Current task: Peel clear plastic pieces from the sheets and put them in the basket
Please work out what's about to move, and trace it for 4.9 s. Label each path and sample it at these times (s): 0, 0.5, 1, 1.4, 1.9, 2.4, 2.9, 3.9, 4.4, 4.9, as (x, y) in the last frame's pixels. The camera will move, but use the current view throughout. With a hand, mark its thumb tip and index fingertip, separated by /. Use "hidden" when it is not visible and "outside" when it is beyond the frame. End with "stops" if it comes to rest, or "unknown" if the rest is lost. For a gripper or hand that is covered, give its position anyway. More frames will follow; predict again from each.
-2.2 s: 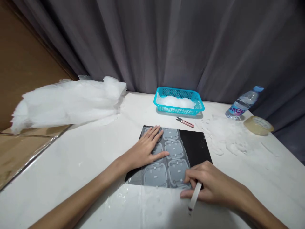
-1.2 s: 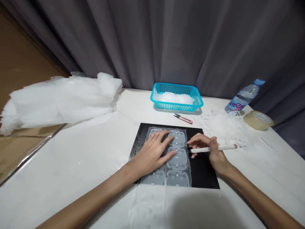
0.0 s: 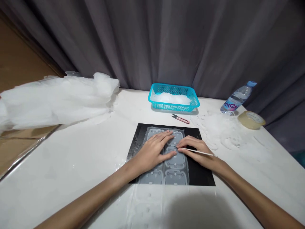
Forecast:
white craft knife: (196, 151) (194, 160) (198, 166) (216, 116) (198, 127) (202, 132) (198, 134) (196, 102) (177, 140) (173, 146)
clear plastic piece: (177, 137) (177, 137) (174, 137) (184, 117) (170, 149) (172, 146) (170, 148) (173, 96) hidden hidden
left hand: (177, 154)/(176, 137) (176, 154)/(175, 137) (176, 153)/(170, 125) (175, 153)/(165, 121) (172, 146)/(171, 149) (172, 147)/(174, 146) (169, 138)/(167, 149) (158, 154)/(161, 132) stops
right hand: (180, 150)/(178, 151) (180, 153)/(176, 153) (179, 144)/(175, 141) (195, 114)/(193, 118) (181, 135)/(173, 133) (181, 140)/(178, 141) (175, 138)/(177, 141) (182, 98)/(182, 103) (161, 142)/(162, 142) (159, 149)/(160, 149)

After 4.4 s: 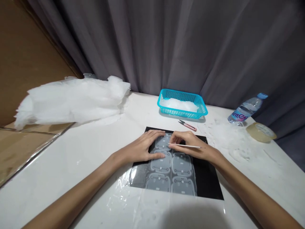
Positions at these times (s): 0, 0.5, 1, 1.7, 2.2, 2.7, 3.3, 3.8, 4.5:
white craft knife: (186, 146) (182, 152) (185, 159) (188, 166) (184, 155) (231, 111) (204, 129) stops
clear plastic piece: (163, 143) (163, 143) (163, 143) (163, 143) (164, 143) (198, 103) (178, 142) stops
left hand: (164, 157)/(166, 134) (165, 158)/(167, 135) (164, 158)/(166, 136) (166, 151)/(152, 144) (165, 155)/(152, 155) (163, 154)/(152, 152) (165, 140)/(168, 138) (174, 147)/(173, 150) (174, 148)/(172, 146)
right hand: (170, 147)/(170, 147) (167, 153)/(169, 154) (170, 154)/(170, 156) (167, 150)/(166, 149) (167, 154)/(165, 155) (208, 104)/(206, 107) (186, 135)/(182, 137) (187, 134)/(182, 137) (187, 132)/(184, 135)

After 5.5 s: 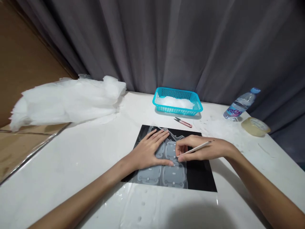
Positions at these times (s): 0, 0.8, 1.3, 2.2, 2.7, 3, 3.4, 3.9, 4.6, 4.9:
white craft knife: (194, 149) (192, 152) (194, 164) (193, 160) (197, 164) (199, 167) (195, 171) (200, 174) (210, 124) (204, 134)
clear plastic piece: (173, 151) (170, 146) (172, 146) (172, 146) (172, 146) (172, 146) (172, 146) (171, 144) (181, 126) (164, 141)
clear plastic piece: (174, 174) (170, 163) stops
left hand: (173, 167)/(171, 133) (175, 169)/(174, 140) (178, 168)/(174, 141) (179, 168)/(175, 140) (179, 167)/(175, 139) (179, 168)/(175, 140) (179, 169)/(171, 137) (177, 168)/(166, 133) (174, 159)/(166, 127) (173, 143)/(171, 138)
right hand: (179, 162)/(181, 159) (176, 157)/(177, 155) (174, 156)/(175, 157) (176, 158)/(177, 157) (177, 156)/(179, 159) (177, 157)/(180, 159) (174, 157)/(174, 153) (176, 153)/(175, 154) (188, 123)/(187, 127) (180, 132)/(170, 127)

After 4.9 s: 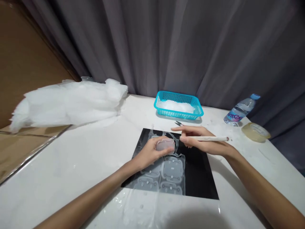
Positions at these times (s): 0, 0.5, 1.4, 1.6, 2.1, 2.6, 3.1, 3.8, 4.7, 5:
white craft knife: (206, 139) (190, 152) (192, 146) (195, 146) (194, 147) (198, 122) (175, 160) (172, 166) (179, 172) (175, 166)
clear plastic piece: (165, 146) (162, 144) (157, 142) (159, 145) (163, 151) (184, 109) hidden hidden hidden hidden
left hand: (175, 148)/(173, 143) (169, 138)/(167, 139) (165, 135)/(161, 137) (168, 139)/(163, 140) (166, 141)/(165, 141) (160, 162)/(163, 140) (157, 164)/(161, 139) (155, 165)/(162, 140) (156, 154)/(146, 149) (155, 156)/(149, 159)
right hand: (182, 137)/(172, 131) (171, 147)/(171, 147) (181, 137)/(178, 134) (183, 136)/(179, 134) (172, 145)/(174, 149) (186, 111)/(185, 118) (158, 158)/(160, 157) (158, 157)/(158, 159) (157, 154)/(156, 153) (157, 157)/(157, 156)

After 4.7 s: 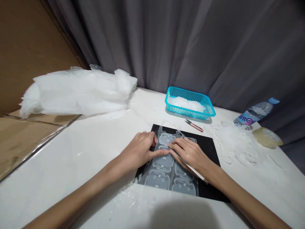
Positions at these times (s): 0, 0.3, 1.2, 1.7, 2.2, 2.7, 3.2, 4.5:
white craft knife: (193, 170) (189, 164) (208, 132) (189, 148) (192, 150) (194, 142) (206, 147) (213, 152)
clear plastic piece: (165, 141) (166, 141) (172, 139) (162, 133) (162, 135) (143, 119) (165, 140) hidden
clear plastic piece: (183, 169) (183, 169) (183, 169) (183, 169) (183, 169) (183, 169) (183, 169) (183, 158)
left hand: (168, 150)/(157, 144) (169, 152)/(161, 154) (174, 144)/(171, 129) (172, 131)/(169, 132) (172, 135)/(164, 136) (154, 114)/(150, 118) (174, 139)/(168, 143) (179, 178)/(179, 142)
right hand: (170, 151)/(168, 149) (170, 153)/(169, 152) (185, 135)/(178, 133) (171, 139)/(170, 140) (169, 140)/(173, 146) (177, 131)/(176, 135) (178, 135)/(177, 143) (193, 149)/(186, 147)

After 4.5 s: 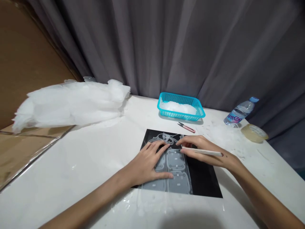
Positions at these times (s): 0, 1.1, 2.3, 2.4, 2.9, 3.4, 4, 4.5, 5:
white craft knife: (202, 151) (202, 173) (202, 173) (202, 174) (202, 176) (205, 178) (205, 181) (209, 185) (210, 136)
clear die-cut plastic sheet: (166, 168) (167, 162) stops
clear plastic piece: (176, 160) (177, 155) (178, 154) (178, 154) (178, 154) (178, 154) (178, 154) (178, 154) (183, 133)
left hand: (173, 179)/(172, 146) (180, 174)/(179, 150) (180, 173)/(178, 146) (180, 173)/(179, 146) (181, 173)/(179, 147) (181, 174)/(180, 148) (181, 174)/(180, 148) (181, 174)/(181, 147) (180, 177)/(175, 139)
right hand: (184, 150)/(178, 149) (181, 168)/(180, 167) (182, 169)/(183, 167) (182, 168)/(183, 167) (183, 168)/(185, 169) (184, 167)/(186, 170) (184, 166)/(186, 170) (181, 167)/(177, 163) (191, 130)/(190, 133)

